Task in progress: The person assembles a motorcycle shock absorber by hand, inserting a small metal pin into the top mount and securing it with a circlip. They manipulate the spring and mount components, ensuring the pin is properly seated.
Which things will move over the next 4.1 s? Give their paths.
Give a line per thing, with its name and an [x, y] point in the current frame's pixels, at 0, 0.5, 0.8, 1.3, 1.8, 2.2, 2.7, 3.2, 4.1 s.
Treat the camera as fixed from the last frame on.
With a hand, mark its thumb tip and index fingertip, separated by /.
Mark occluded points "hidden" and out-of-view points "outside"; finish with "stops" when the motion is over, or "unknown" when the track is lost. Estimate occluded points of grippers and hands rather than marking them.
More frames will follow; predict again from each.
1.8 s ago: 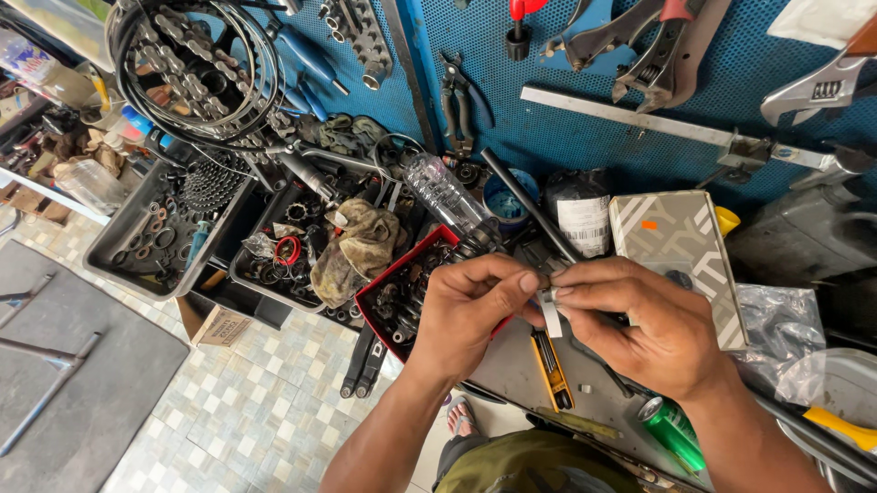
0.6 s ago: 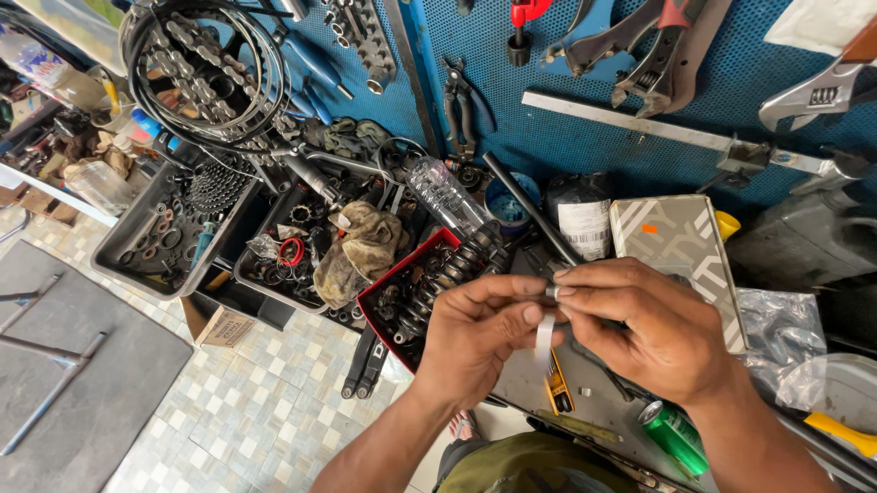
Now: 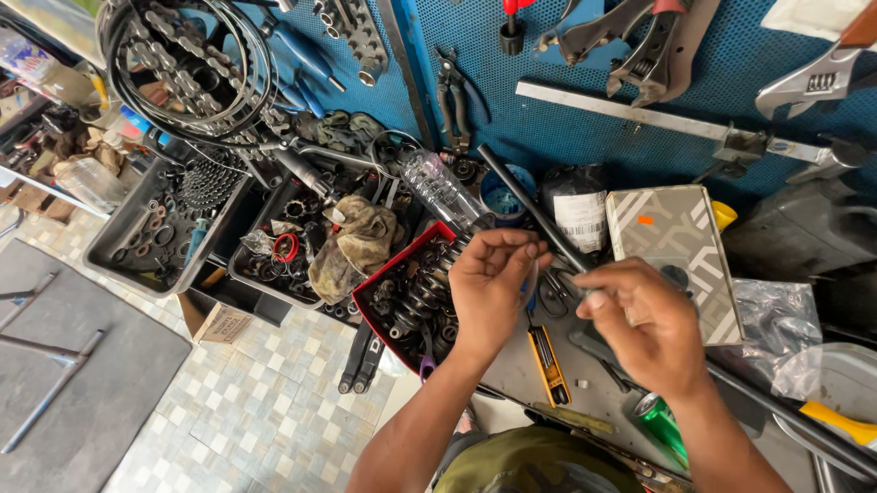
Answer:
silver and green metal shim strip: [532, 281] [545, 285] [569, 296] [560, 303] [557, 297] [572, 298] [576, 295] [572, 298] [566, 304]
small metal bushing pin: [581, 292] [563, 304] [590, 307] [585, 308] [579, 284] [579, 282] [580, 288] [578, 294] [574, 299]
left hand: [527, 247]/[526, 240] [516, 247]/[523, 229] [534, 289]/[547, 274] [551, 284]/[548, 280] [552, 286]/[554, 258] [556, 292]/[563, 273] [555, 294]/[557, 268] [555, 304]/[558, 279] [556, 311]/[557, 284]
right hand: [591, 297]/[582, 278] [553, 322]/[557, 310] [576, 322]/[583, 318] [572, 331]/[583, 318] [592, 306]/[616, 237] [588, 305]/[617, 245] [589, 306]/[627, 257] [587, 307]/[630, 264] [585, 315]/[630, 269]

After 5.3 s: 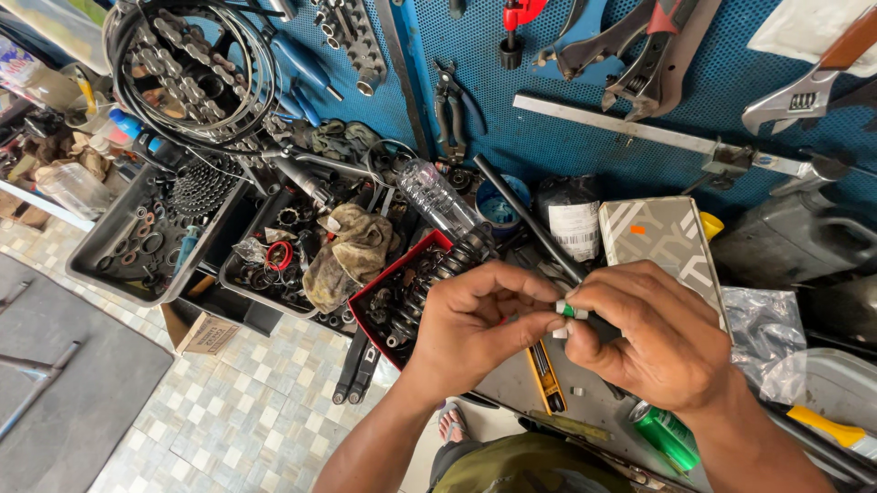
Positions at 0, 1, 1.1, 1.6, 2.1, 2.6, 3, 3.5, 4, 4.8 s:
silver and green metal shim strip: [567, 314] [566, 314] [563, 312] [554, 302] [561, 303] [577, 294] [569, 298] [561, 298] [558, 295] [565, 288]
left hand: [547, 323]/[548, 294] [547, 323]/[559, 308] [548, 325]/[555, 307] [552, 324]/[553, 301] [553, 326]/[553, 294] [562, 314]/[559, 287] [549, 311]/[549, 286] [543, 308]/[543, 288] stops
right hand: [561, 316]/[581, 288] [560, 316]/[579, 300] [557, 316]/[573, 298] [553, 306]/[570, 294] [557, 311]/[575, 281] [569, 300]/[584, 275] [559, 308]/[579, 281] [559, 312]/[583, 278] [560, 305]/[576, 304] [565, 314]/[564, 269]

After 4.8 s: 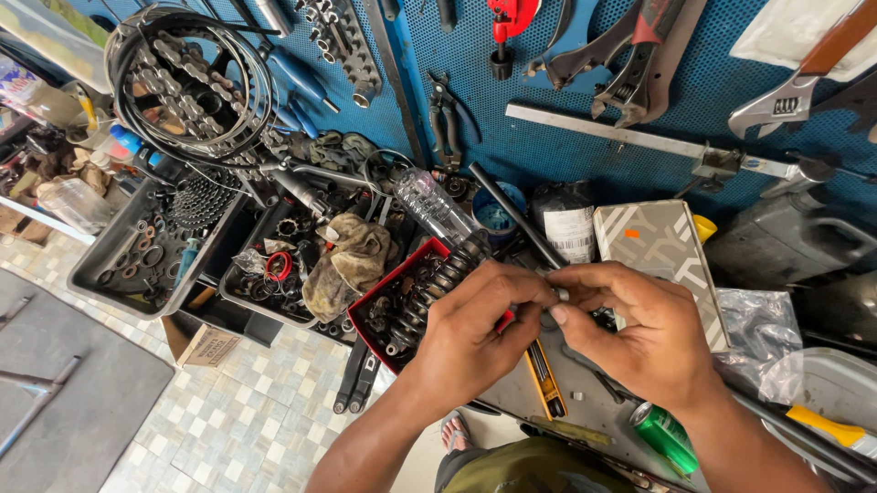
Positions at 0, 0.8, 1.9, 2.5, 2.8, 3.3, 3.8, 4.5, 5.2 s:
silver and green metal shim strip: [559, 294] [551, 300] [545, 300] [508, 315] [506, 333] [523, 348] [521, 347] [520, 344] [539, 357]
left hand: [539, 309]/[542, 294] [539, 313]/[508, 276] [539, 323]/[525, 259] [507, 328]/[491, 257] [499, 346]/[491, 281] [513, 357]/[512, 298] [512, 356]/[508, 303] [511, 353]/[507, 342] [528, 357]/[534, 353]
right hand: [560, 320]/[557, 276] [559, 321]/[567, 293] [553, 314]/[570, 300] [562, 331]/[570, 298] [563, 403]/[570, 384] [540, 369]/[535, 325] [527, 360]/[532, 333] [524, 359]/[531, 333] [550, 374]/[544, 349]

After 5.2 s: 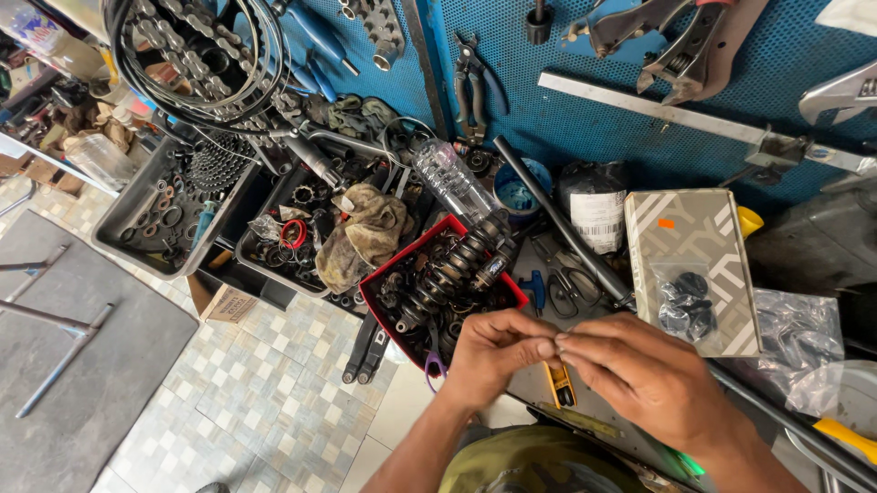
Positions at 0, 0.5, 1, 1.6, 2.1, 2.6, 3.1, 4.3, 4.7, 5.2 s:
coil-spring shock absorber: [449, 273] [458, 259] [467, 256] [560, 382] [563, 389] [552, 405] [553, 404] [552, 405] [557, 405] [553, 392]
silver and green metal shim strip: [559, 342] [635, 298] [625, 276] [580, 270] [579, 288] [576, 302] [576, 305] [571, 316] hidden hidden
left hand: [547, 341]/[554, 336] [501, 248]/[474, 213] [508, 259]/[480, 221] [619, 336]/[543, 284] [600, 372]/[560, 273] [585, 386]/[559, 303] [589, 388]/[554, 304] [569, 383]/[556, 305] [566, 378]/[559, 302] [539, 350]/[553, 288]
right hand: [570, 362]/[566, 336] [640, 308]/[649, 287] [630, 284]/[640, 266] [588, 285]/[596, 269] [592, 315]/[591, 296] [595, 316]/[592, 301] [583, 320]/[592, 299] [589, 322]/[585, 306] [582, 314]/[563, 278] [596, 277]/[568, 273]

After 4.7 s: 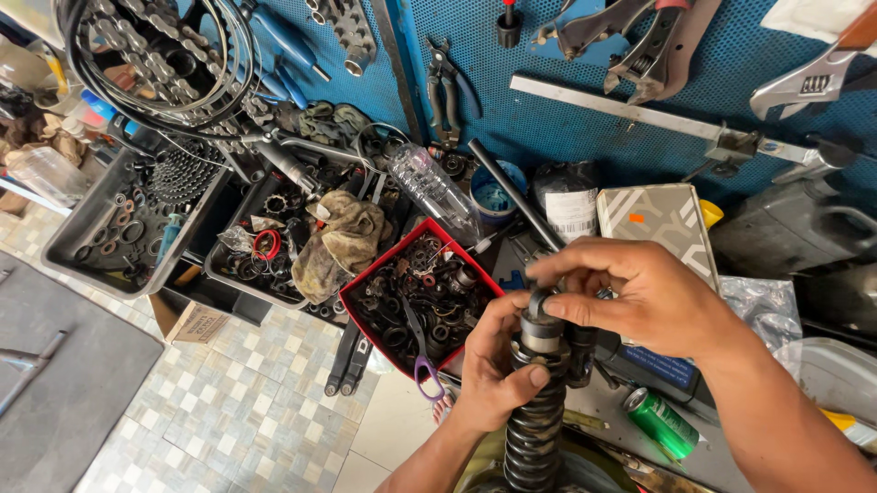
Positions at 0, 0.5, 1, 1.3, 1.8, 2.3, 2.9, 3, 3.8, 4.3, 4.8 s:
coil-spring shock absorber: [536, 397] [531, 386] [530, 387] [524, 385] [523, 389] [474, 373] [496, 392] [501, 397] [538, 408] [547, 411] [553, 420]
small metal bushing pin: [566, 364] [566, 364] [566, 364] [566, 364] [566, 364] [566, 364] [569, 339] [570, 334] [548, 321] [566, 331] [573, 339]
left hand: [543, 373]/[534, 300] [516, 347]/[527, 286] [517, 348]/[524, 288] [508, 341]/[517, 286] [506, 334]/[520, 285] [436, 324]/[439, 279] [481, 374]/[469, 298] [495, 379]/[482, 301] [559, 395]/[522, 310] [572, 407]/[537, 319] [578, 421]/[544, 329]
right hand: [555, 309]/[536, 276] [567, 274]/[541, 271] [539, 298]/[526, 284] [535, 286]/[519, 279] [517, 290]/[512, 279] [576, 350]/[570, 325] [567, 366]/[573, 358] [577, 360]/[574, 338] [561, 338]/[569, 310] [575, 364]/[591, 335] [583, 363]/[598, 331]

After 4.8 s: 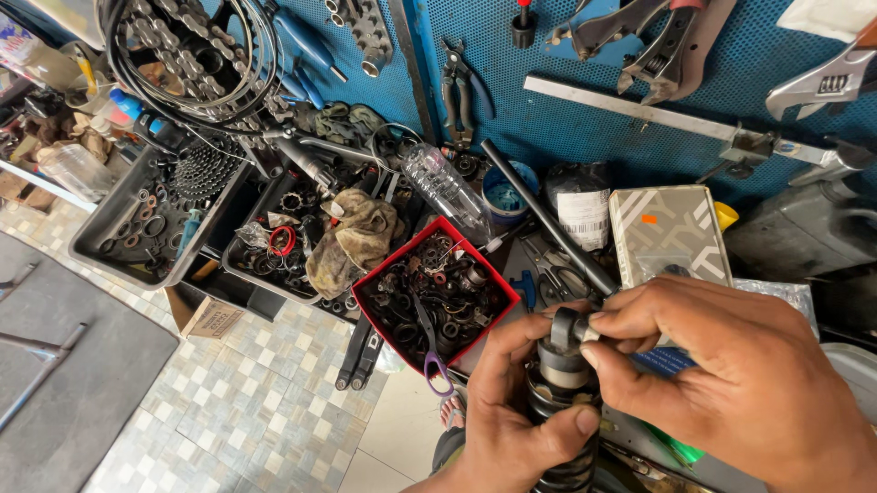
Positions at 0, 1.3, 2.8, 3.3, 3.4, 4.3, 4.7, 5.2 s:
coil-spring shock absorber: [565, 414] [569, 417] [582, 409] [550, 363] [535, 332] [564, 345] [559, 341] [545, 349]
small metal bushing pin: [586, 331] [588, 338] [604, 326] [539, 270] [541, 267] [560, 243] [551, 239] [497, 250]
left hand: [590, 416]/[557, 324] [597, 425]/[562, 329] [578, 393]/[541, 308] [571, 369]/[546, 302] [564, 330]/[505, 269] [537, 254]/[553, 230] [535, 244]/[544, 233] [524, 240]/[520, 236]
right hand: [596, 358]/[612, 326] [607, 369]/[613, 334] [618, 333]/[587, 321] [628, 286]/[592, 223] [621, 322]/[603, 243] [547, 435]/[542, 398] [545, 436]/[540, 392] [540, 440]/[531, 395]

